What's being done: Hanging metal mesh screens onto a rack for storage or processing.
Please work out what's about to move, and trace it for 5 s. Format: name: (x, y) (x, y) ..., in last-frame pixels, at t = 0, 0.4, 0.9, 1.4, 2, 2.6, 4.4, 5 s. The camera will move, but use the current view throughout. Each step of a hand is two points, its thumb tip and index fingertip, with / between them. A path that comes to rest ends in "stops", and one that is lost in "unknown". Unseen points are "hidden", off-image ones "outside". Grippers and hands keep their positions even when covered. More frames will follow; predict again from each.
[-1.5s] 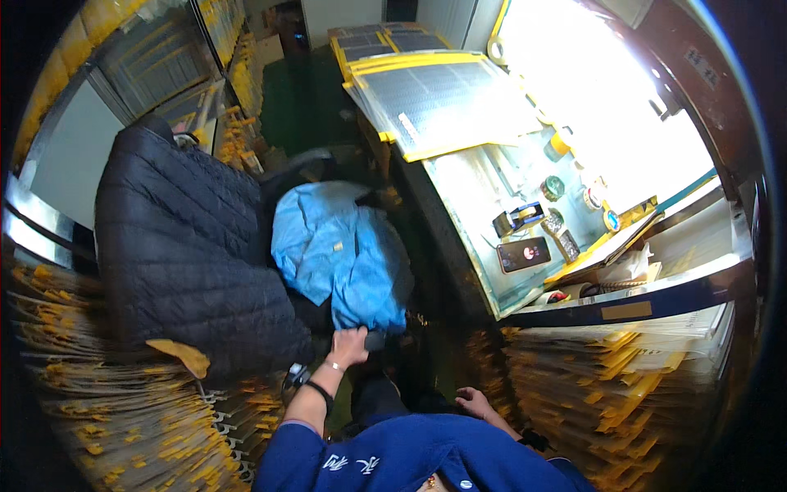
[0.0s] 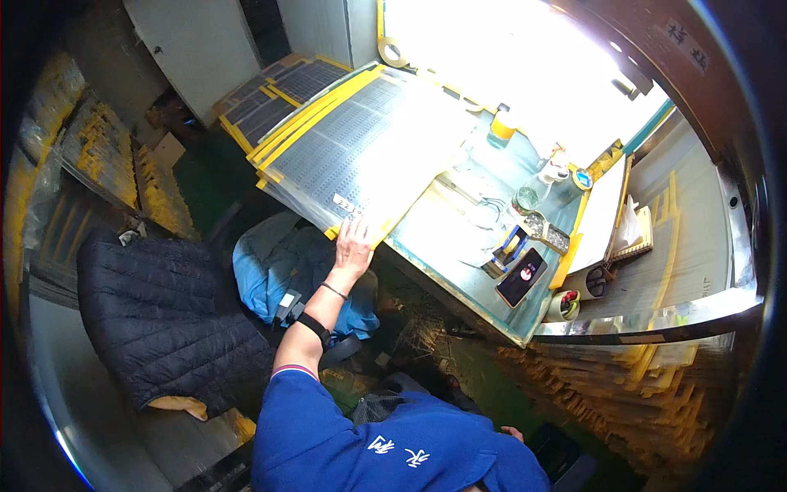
yellow-edged mesh screen: (375, 154) (367, 152) (361, 150) (351, 187) (353, 192) (352, 210) stops
left hand: (373, 242)/(373, 223) (381, 248)/(381, 233) (361, 230)/(358, 227) (377, 295)/(366, 288) (367, 284)/(370, 292) (334, 404)/(332, 400) outside outside
right hand: (497, 434)/(502, 427) (502, 413)/(507, 404) (492, 425)/(498, 416) (487, 407)/(491, 396) (489, 399)/(492, 386) (444, 390)/(439, 381) outside outside

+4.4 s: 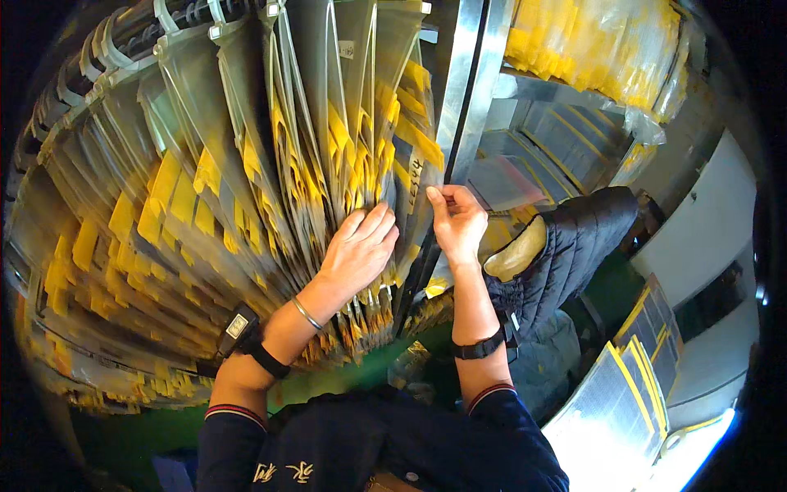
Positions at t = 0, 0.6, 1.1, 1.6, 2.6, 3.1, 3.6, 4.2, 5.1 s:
yellow-edged mesh screen: (599, 437) (599, 437) (599, 437) (599, 437) (615, 424) outside (257, 475) (251, 455) (254, 433)
left hand: (389, 243)/(389, 229) (418, 224)/(428, 207) (391, 199)/(397, 182) (452, 264)/(459, 260) (413, 381)/(418, 380) (294, 456)/(298, 456) (188, 459)/(193, 454) (195, 449)/(200, 441) (191, 455)/(192, 450)
right hand: (433, 190)/(438, 192) (385, 243)/(388, 221) (420, 187)/(422, 174) (474, 325)/(478, 320) (585, 442)/(597, 450) outside outside (255, 473)/(265, 467) (255, 419)/(262, 422)

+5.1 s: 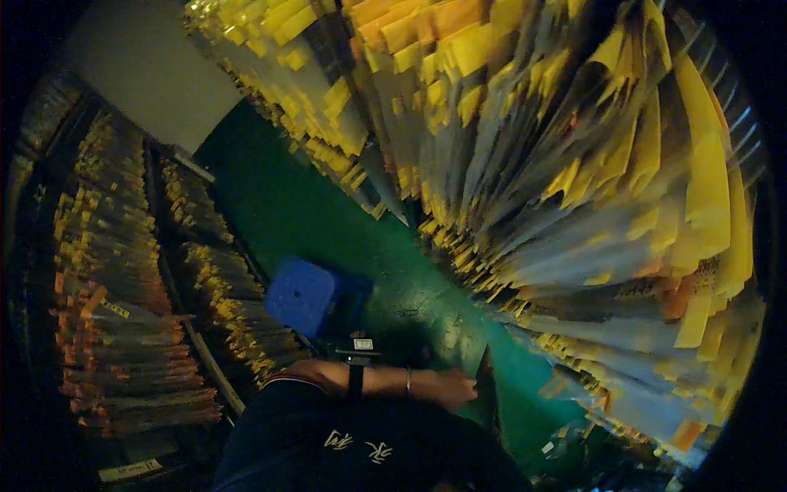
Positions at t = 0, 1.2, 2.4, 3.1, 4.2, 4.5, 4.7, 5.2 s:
yellow-edged mesh screen: (489, 394) (432, 375) (391, 302) stops
left hand: (457, 401)/(463, 395) (342, 263)/(353, 261) (400, 233)/(402, 223) (405, 233)/(414, 233) (407, 241)/(410, 214) (407, 238)/(409, 213) (405, 240)/(407, 214) (407, 225)/(410, 227)
right hand: (521, 403)/(515, 402) (386, 401)/(392, 407) (413, 240)/(413, 237) (425, 243)/(423, 237) (419, 241)/(423, 228) (419, 241)/(421, 227) (420, 243)/(421, 230) (420, 245)/(418, 235)

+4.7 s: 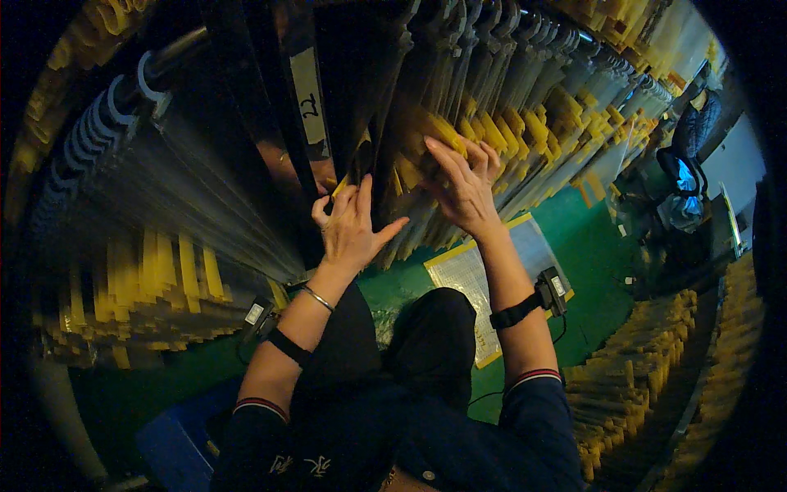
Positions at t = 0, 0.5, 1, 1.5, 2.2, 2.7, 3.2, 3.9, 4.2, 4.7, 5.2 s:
left hand: (400, 221)/(371, 177) (388, 189)/(409, 170) (391, 206)/(377, 190) (398, 211)/(371, 183) (388, 217)/(397, 201) (391, 225)/(396, 199) (391, 210)/(397, 193) (394, 203)/(409, 186) (389, 203)/(407, 187) (412, 202)/(403, 203) (389, 199)/(385, 205)
right hand: (431, 184)/(431, 145) (441, 180)/(447, 144) (434, 177)/(432, 146) (427, 177)/(413, 152) (447, 179)/(447, 159) (451, 176)/(451, 156) (454, 183)/(440, 166) (422, 184)/(437, 174) (434, 183)/(438, 167) stops

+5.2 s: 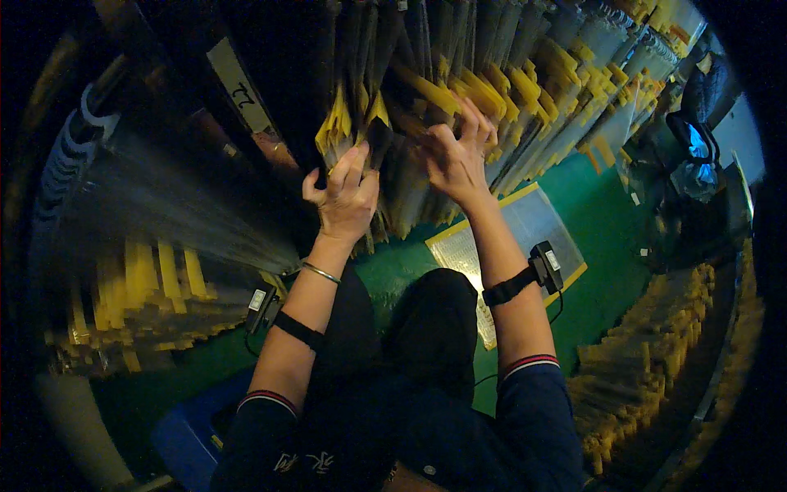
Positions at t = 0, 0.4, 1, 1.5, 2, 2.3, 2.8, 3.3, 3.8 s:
left hand: (373, 176)/(369, 182) (378, 177)/(375, 177) (381, 180)/(390, 165) (363, 178)/(366, 174) (371, 177)/(375, 162) (377, 176)/(378, 151) (373, 178)/(385, 158) (385, 175)/(379, 161) (364, 184)/(372, 167)
right hand: (424, 153)/(428, 137) (427, 151)/(429, 133) (431, 163)/(408, 152) (432, 163)/(416, 148) (429, 166)/(413, 150) (397, 169)/(410, 152) (416, 160)/(420, 153) (406, 162)/(417, 153) (426, 159)/(428, 148)

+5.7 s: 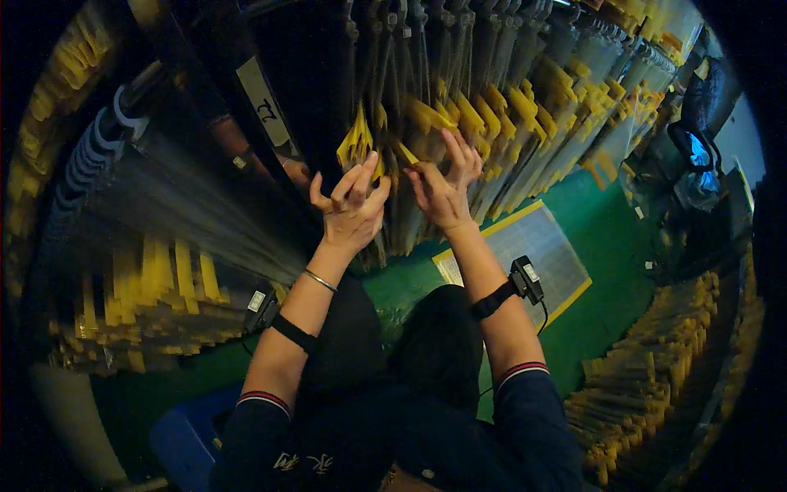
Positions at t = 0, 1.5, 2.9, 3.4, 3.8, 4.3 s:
yellow-edged mesh screen: (514, 271) (514, 271) (563, 305) (561, 362) (544, 376) (563, 324)
left hand: (375, 197)/(390, 185) (365, 231)/(364, 231) (380, 234)/(387, 215) (393, 240)/(402, 219) (392, 240)/(395, 221) (387, 236)/(395, 218)
right hand: (413, 173)/(419, 165) (469, 205)/(457, 190) (587, 344)/(600, 336) (628, 414)/(651, 392) (634, 451)/(663, 433) (656, 435)/(685, 417)

